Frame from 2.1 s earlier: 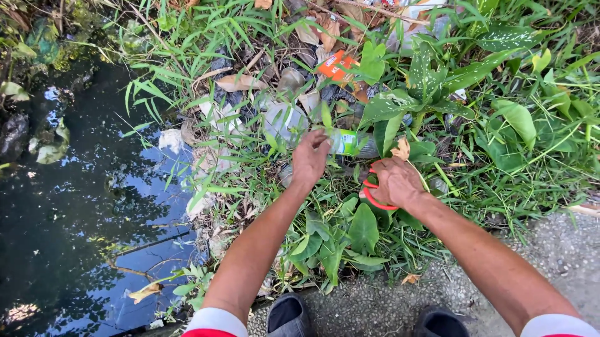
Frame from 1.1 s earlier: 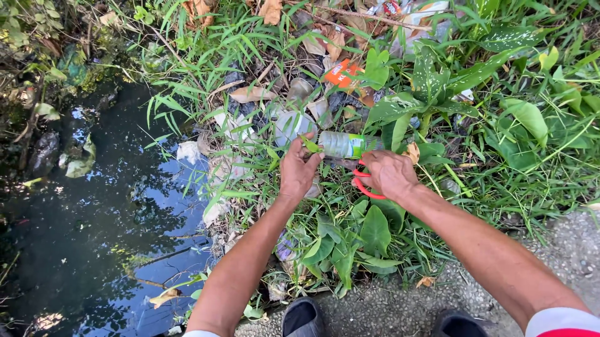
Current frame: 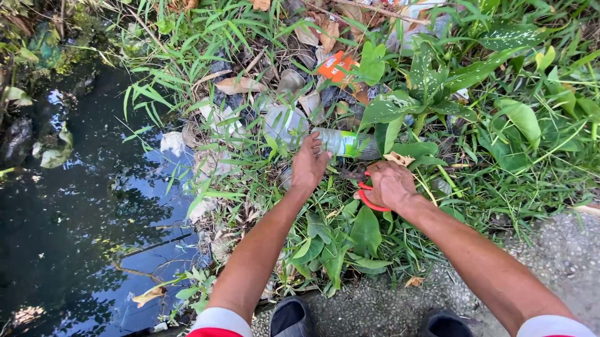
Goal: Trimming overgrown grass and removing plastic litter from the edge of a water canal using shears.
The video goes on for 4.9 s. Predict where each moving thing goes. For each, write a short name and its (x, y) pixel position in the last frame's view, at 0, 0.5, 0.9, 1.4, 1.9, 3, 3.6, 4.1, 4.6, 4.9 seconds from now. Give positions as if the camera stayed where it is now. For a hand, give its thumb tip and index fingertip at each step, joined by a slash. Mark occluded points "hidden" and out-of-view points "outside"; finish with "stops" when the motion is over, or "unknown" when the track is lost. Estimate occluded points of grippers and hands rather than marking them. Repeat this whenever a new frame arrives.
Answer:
red-handled shears: (363, 183) (353, 187) (353, 187) (350, 184) (360, 174) (341, 170) (340, 163) (331, 161) (301, 159) (303, 160)
left hand: (328, 155)/(315, 134) (328, 160)/(323, 145) (318, 163)/(314, 151) (319, 171)/(316, 157) (312, 180)/(313, 173) (293, 147)/(279, 135) (300, 171)/(293, 157) (290, 208)/(283, 204) (231, 171)/(234, 187) (269, 185)/(276, 185)
right hand: (358, 194)/(372, 171) (348, 193)/(364, 169) (360, 193)/(367, 184) (346, 200)/(361, 171) (359, 195)/(370, 161) (337, 181)/(348, 154) (342, 172)/(348, 155) (325, 177)/(336, 150) (307, 173)/(303, 149) (312, 173)/(302, 150)

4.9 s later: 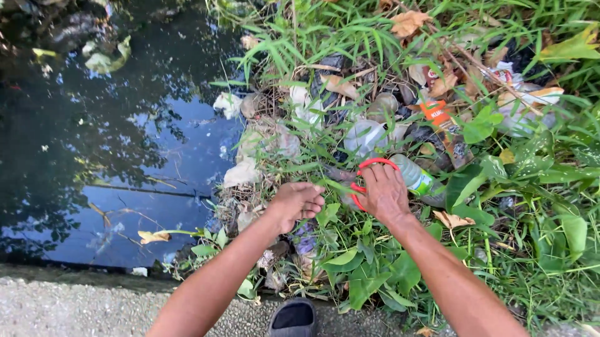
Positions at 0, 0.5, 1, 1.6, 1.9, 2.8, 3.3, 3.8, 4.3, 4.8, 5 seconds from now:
red-handled shears: (359, 180) (364, 184) (384, 189) (371, 170) (347, 156) (379, 182) (364, 222) (361, 222) (377, 224) (373, 220) (367, 215)
left hand: (315, 188)/(321, 190) (341, 201)/(343, 207) (340, 231)/(331, 234) (308, 155)/(311, 138) (305, 156)/(309, 147) (331, 222)/(343, 209) (329, 179)/(317, 173) (342, 182)/(342, 175) (335, 199)/(334, 196) (315, 178)/(304, 170) (330, 172)/(310, 162)
right hand: (360, 195)/(363, 170) (361, 194)/(369, 177) (371, 198)/(390, 179) (363, 180)/(380, 160) (339, 169)/(354, 145) (366, 189)/(389, 185) (354, 234)/(376, 213) (351, 234)/(374, 216) (370, 231)/(389, 226) (359, 229)/(378, 226) (352, 226)/(373, 217)

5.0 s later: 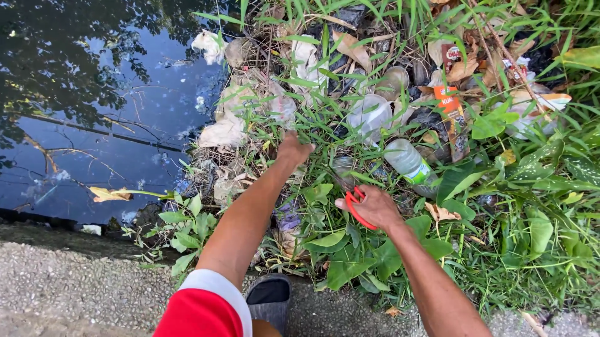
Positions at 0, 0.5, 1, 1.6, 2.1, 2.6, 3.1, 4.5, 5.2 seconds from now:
red-handled shears: (352, 196) (337, 195) (334, 198) (355, 189) (338, 182) (328, 179) (350, 187) (331, 185) (350, 190)
left hand: (314, 147)/(292, 133) (322, 154)/(300, 132) (324, 161)/(314, 136) (297, 140)/(289, 120) (311, 137)/(294, 112) (315, 141)/(308, 120) (294, 140)/(290, 125) (311, 136)/(310, 126) (324, 147)/(304, 102)
right hand: (337, 205)/(355, 198) (326, 207)/(348, 191) (324, 207)/(343, 194) (341, 193)/(360, 191) (325, 191)/(350, 177) (322, 187)/(340, 177) (338, 192)/(357, 190) (323, 191)/(341, 188) (337, 195)/(362, 184)

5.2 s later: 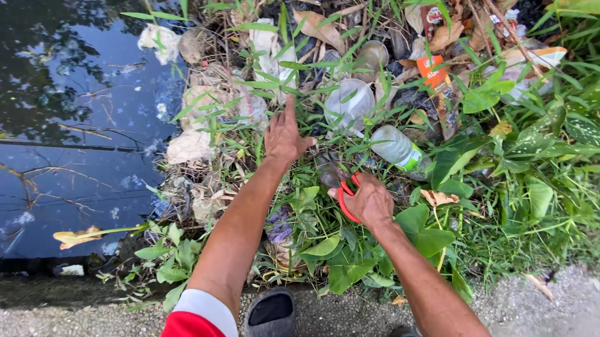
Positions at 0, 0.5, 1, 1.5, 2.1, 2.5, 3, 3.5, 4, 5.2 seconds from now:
red-handled shears: (346, 186) (346, 188) (326, 174) (350, 186) (342, 193) (347, 190) (326, 173) (338, 182) (400, 216) (406, 221)
left hand: (313, 141)/(286, 95) (299, 127)/(285, 98) (306, 135)/(300, 105) (310, 145)/(307, 115) (306, 176)/(298, 136) (306, 163)/(294, 128) (289, 147)/(275, 124) (302, 170)/(295, 147) (324, 220)/(331, 205) (307, 163)/(308, 140)
right hand: (332, 193)/(358, 178) (335, 195)/(359, 175) (314, 182)/(338, 164) (333, 195)/(353, 187) (327, 201)/(348, 199) (333, 193)/(353, 197) (313, 188)/(337, 164) (332, 185)/(346, 182) (390, 222)/(387, 220) (390, 227)/(402, 227)

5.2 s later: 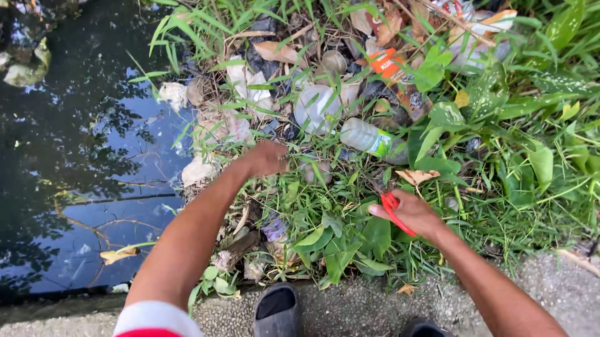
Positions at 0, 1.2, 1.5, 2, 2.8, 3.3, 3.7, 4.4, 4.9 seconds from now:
red-handled shears: (388, 203) (339, 180) (350, 176) (353, 170) (353, 162) (357, 172) (346, 168) (353, 173) (343, 187)
left hand: (287, 168)/(287, 148) (303, 133)/(305, 128) (310, 141)/(305, 128) (320, 136)/(321, 125) (315, 121)/(302, 104) (311, 119)/(313, 114) (306, 122)/(310, 117) (306, 134)/(309, 130) (320, 181)/(315, 184)
right hand: (370, 211)/(389, 211) (331, 184)/(350, 180) (337, 189)/(366, 169) (345, 175)/(371, 157) (343, 169)/(369, 154) (345, 173)/(368, 170) (333, 180)/(360, 157) (340, 181)/(363, 171) (328, 200)/(350, 193)

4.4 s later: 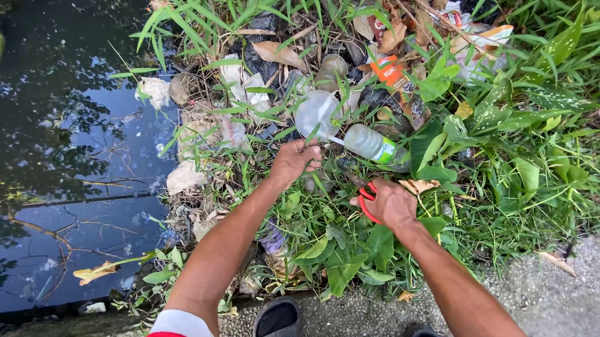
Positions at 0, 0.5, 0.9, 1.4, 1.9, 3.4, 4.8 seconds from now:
red-handled shears: (366, 193) (357, 208) (370, 210) (397, 156) (371, 138) (382, 136) (391, 165)
left hand: (317, 149)/(319, 144) (329, 199)/(323, 201) (334, 205)/(326, 200) (333, 124)/(316, 107) (346, 100)/(338, 80) (341, 82)/(339, 70) (319, 195)/(319, 190)
right hand: (352, 201)/(375, 191) (342, 222)/(362, 214) (355, 216)/(377, 220) (382, 166)/(414, 143) (372, 138)/(386, 121) (369, 139)/(394, 139) (376, 177)/(395, 173)

